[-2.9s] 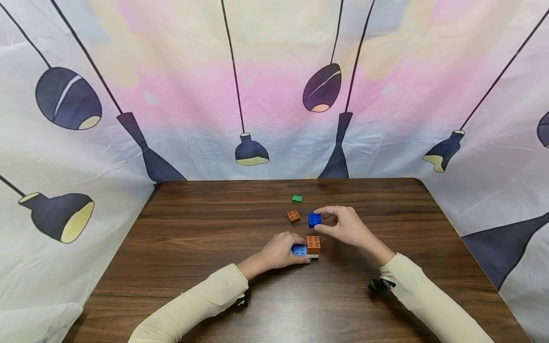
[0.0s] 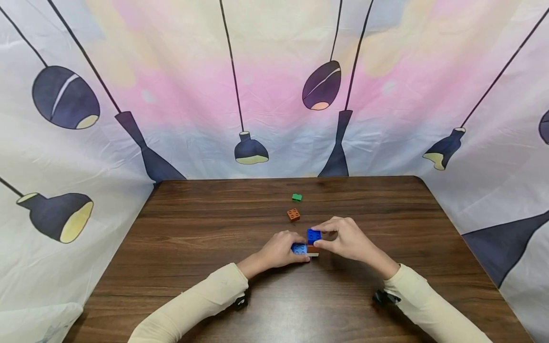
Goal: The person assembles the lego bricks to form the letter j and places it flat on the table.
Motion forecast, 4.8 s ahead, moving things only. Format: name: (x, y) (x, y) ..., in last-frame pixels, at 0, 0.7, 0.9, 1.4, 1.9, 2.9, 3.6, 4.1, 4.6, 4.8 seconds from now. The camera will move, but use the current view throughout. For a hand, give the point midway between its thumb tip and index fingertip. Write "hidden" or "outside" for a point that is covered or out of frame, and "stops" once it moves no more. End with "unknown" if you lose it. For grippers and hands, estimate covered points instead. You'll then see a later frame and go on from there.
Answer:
right hand: (305, 237) (306, 238) (306, 238) (307, 239) (306, 240) (309, 221) (298, 213) (291, 212) stops

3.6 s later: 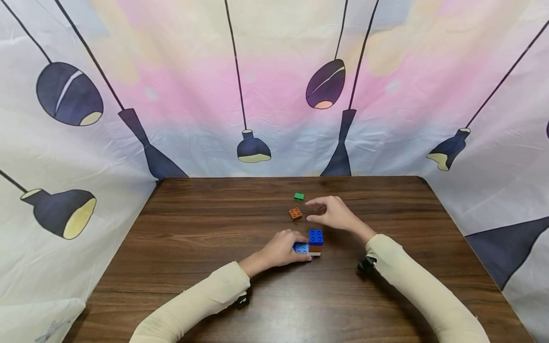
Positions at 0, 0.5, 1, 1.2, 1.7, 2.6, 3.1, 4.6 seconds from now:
orange square lego brick: (295, 213) (295, 213) (295, 213) (295, 213) (295, 214) (305, 210) (309, 208) (316, 230)
right hand: (300, 212) (293, 211) (290, 212) (289, 213) (289, 215) (297, 211) (300, 209) (309, 232)

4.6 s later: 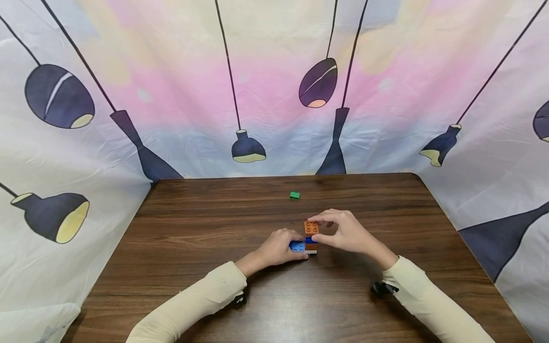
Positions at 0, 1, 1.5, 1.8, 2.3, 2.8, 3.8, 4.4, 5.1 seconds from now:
dark blue square lego brick: (311, 239) (311, 239) (311, 239) (311, 239) (311, 239) (311, 239) (310, 223) (308, 216) (306, 213)
orange square lego brick: (311, 228) (313, 230) (313, 230) (312, 231) (312, 231) (312, 231) (309, 214) (308, 207) (305, 207)
left hand: (301, 250) (301, 249) (301, 249) (301, 248) (300, 248) (288, 248) (285, 241) (284, 236) (283, 233)
right hand: (304, 230) (304, 232) (304, 233) (305, 233) (308, 232) (311, 232) (307, 215) (304, 209) (302, 210)

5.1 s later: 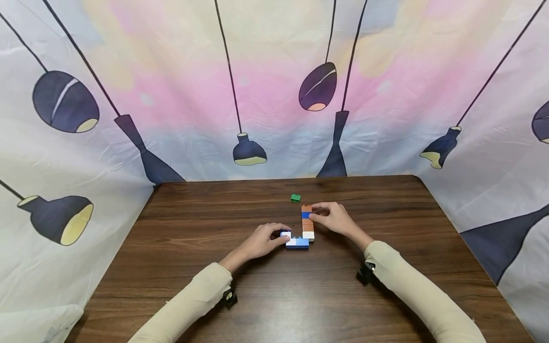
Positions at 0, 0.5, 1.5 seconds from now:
right hand: (303, 212) (302, 214) (291, 196)

